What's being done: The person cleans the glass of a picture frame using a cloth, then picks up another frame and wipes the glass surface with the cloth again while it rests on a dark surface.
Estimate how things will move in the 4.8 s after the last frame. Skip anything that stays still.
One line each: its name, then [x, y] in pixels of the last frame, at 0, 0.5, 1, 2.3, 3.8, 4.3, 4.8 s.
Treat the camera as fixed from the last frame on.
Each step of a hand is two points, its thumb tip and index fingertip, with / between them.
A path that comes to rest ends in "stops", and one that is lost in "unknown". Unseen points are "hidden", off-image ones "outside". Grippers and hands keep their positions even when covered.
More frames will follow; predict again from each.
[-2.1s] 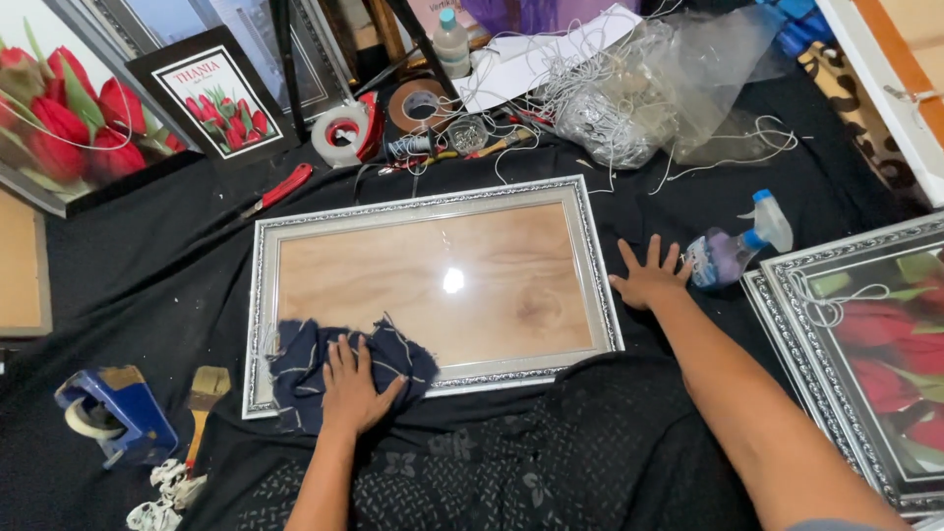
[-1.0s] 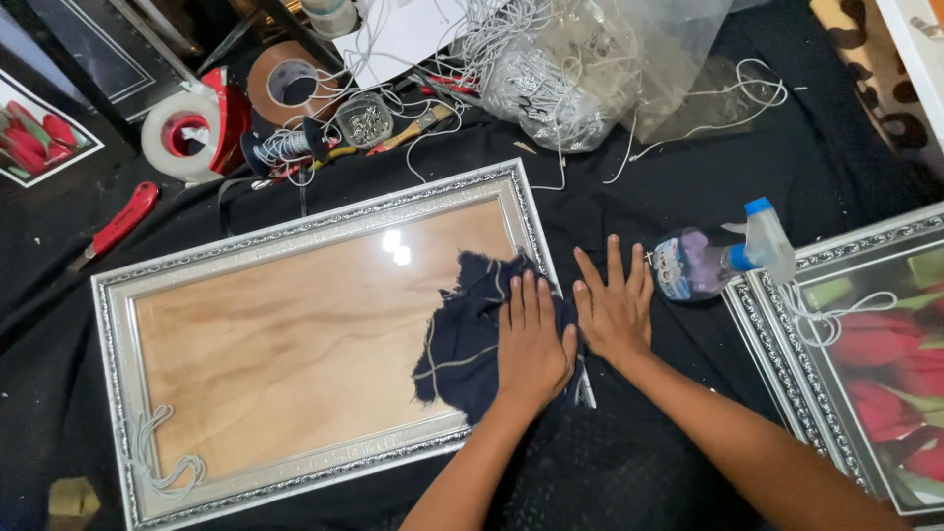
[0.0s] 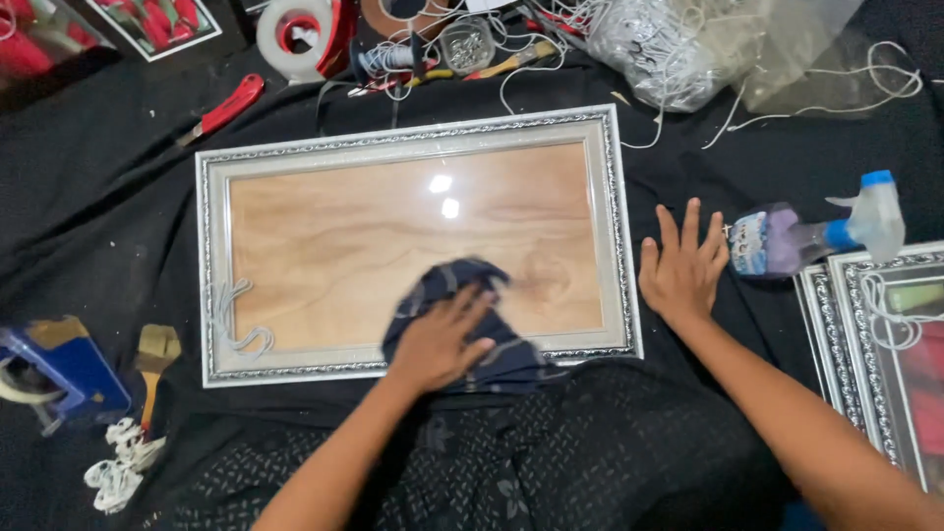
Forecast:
dark blue checked cloth: [460, 327] [373, 318] [441, 283] [476, 182] [222, 352] [346, 320] [559, 302]
left hand: [489, 344]/[488, 294] [428, 293]/[372, 262] [472, 276]/[454, 231] [509, 166]/[503, 121] [252, 382]/[230, 331] [408, 367]/[399, 305] [625, 340]/[613, 276]

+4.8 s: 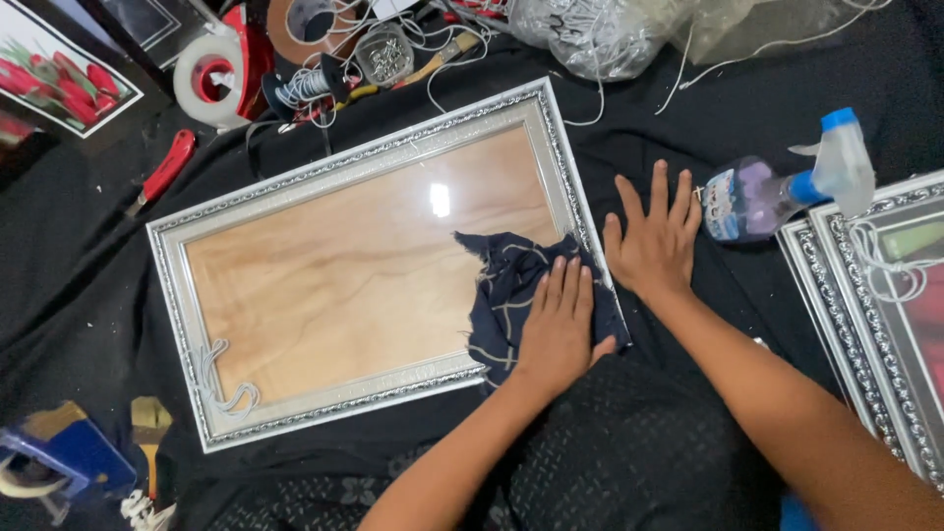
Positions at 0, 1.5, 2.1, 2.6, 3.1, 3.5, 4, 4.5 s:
dark blue checked cloth: [534, 307] [269, 374] [304, 379] [303, 380] [325, 365] [329, 380] [315, 365] [327, 360]
left hand: [609, 334]/[585, 270] [320, 361]/[287, 323] [395, 389]/[348, 345] [388, 395]/[334, 348] [399, 393]/[339, 343] [411, 422]/[357, 344] [405, 390]/[335, 329] [405, 383]/[363, 323]
right hand: [614, 213]/[621, 176] [614, 213]/[620, 172] [525, 366]/[551, 335] [517, 379]/[546, 334] [523, 396]/[538, 354] [522, 397]/[533, 358] [530, 379]/[551, 333] [511, 389]/[520, 343]

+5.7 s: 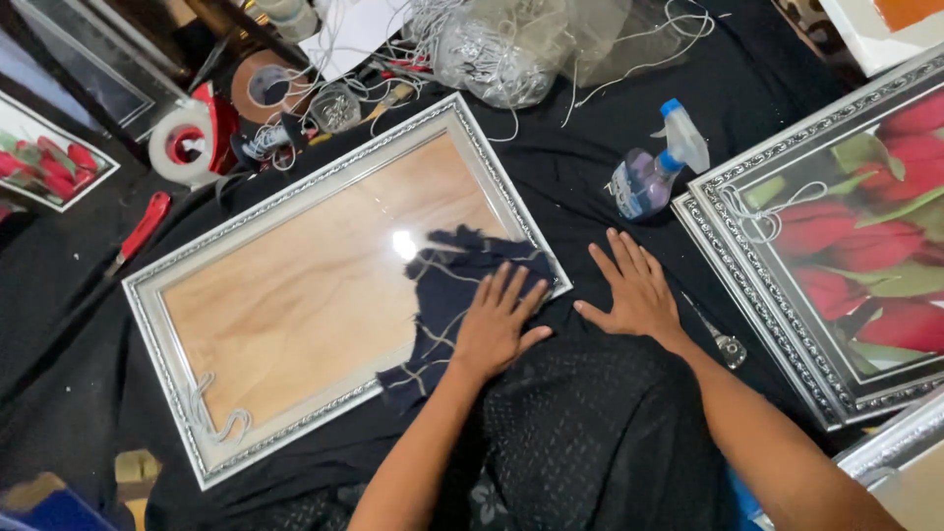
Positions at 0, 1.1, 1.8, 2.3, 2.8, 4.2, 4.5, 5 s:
dark blue checked cloth: [463, 313] [447, 169] [362, 355] [454, 228] [311, 228] [484, 241] [481, 311] [240, 428]
left hand: [549, 335]/[540, 283] [500, 152]/[477, 121] [395, 359]/[364, 330] [505, 211]/[479, 194] [325, 224]/[291, 194] [545, 252]/[532, 215] [497, 356]/[499, 316] [275, 418]/[211, 430]
right hand: [578, 310]/[591, 249] [581, 300]/[593, 245] [577, 299]/[591, 245] [582, 299]/[596, 246] [605, 301]/[616, 247] [582, 301]/[594, 249] [573, 304]/[584, 251] [596, 302]/[604, 251]

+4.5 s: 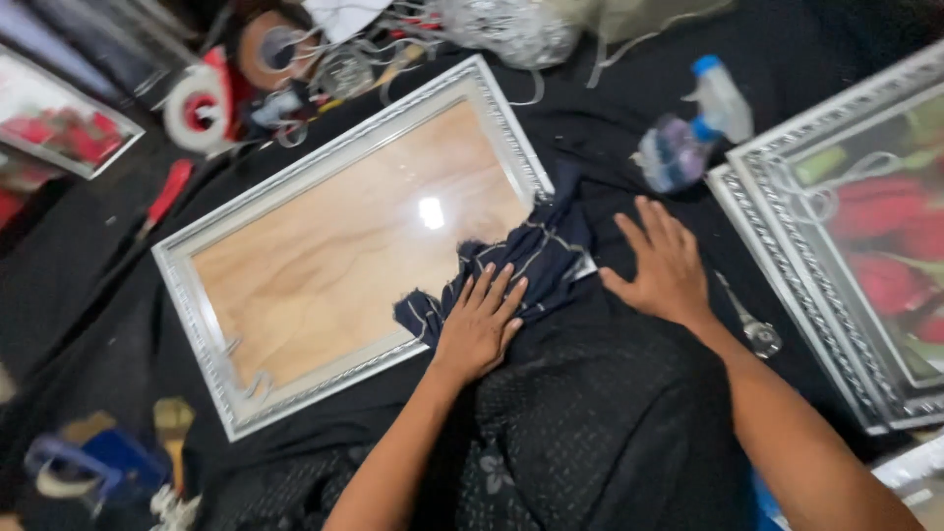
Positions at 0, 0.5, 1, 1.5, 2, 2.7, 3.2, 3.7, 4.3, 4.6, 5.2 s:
dark blue checked cloth: [509, 273] [277, 365] [285, 327] [262, 225] [513, 136] [292, 339] [498, 218] [391, 297] [298, 267] [469, 153] [325, 215]
left hand: [522, 320]/[527, 280] [308, 359]/[252, 364] [283, 280]/[211, 279] [284, 189]/[227, 202] [560, 126]/[522, 86] [307, 340]/[264, 324] [540, 265]/[512, 220] [395, 296]/[358, 265] [317, 212]/[268, 226] [513, 118]/[464, 87] [319, 198]/[293, 169]
right hand: [608, 273]/[625, 217] [633, 273]/[647, 219] [649, 269]/[666, 212] [634, 274]/[653, 216] [623, 276]/[641, 220] [613, 269]/[631, 215] [610, 270]/[627, 214] [623, 268]/[640, 212] [626, 274]/[646, 217] [622, 274]/[640, 219] [643, 282]/[667, 225]

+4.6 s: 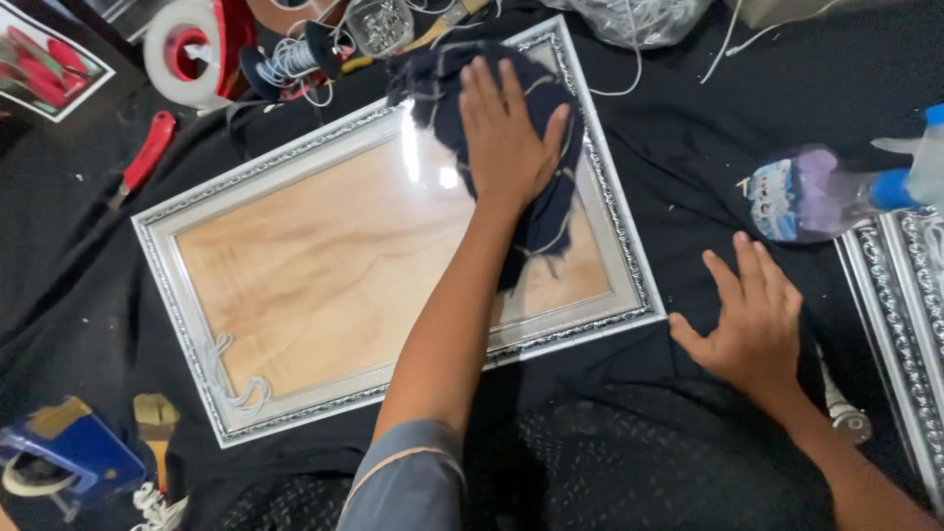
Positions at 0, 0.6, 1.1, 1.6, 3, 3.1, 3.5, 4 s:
dark blue checked cloth: [501, 148] [319, 212] [214, 296] [353, 342] [580, 257] [586, 230] [507, 142] [199, 327]
left hand: [562, 108]/[502, 62] [312, 191]/[279, 152] [230, 309]/[185, 279] [397, 362]/[384, 316] [644, 285]/[604, 229] [634, 237]/[606, 188] [544, 126]/[532, 66] [236, 309]/[189, 294]
right hand: [677, 317]/[710, 256] [694, 319]/[733, 256] [701, 315]/[733, 250] [680, 319]/[715, 256] [665, 314]/[699, 255] [666, 313]/[701, 252] [669, 313]/[700, 253] [669, 294]/[703, 233]

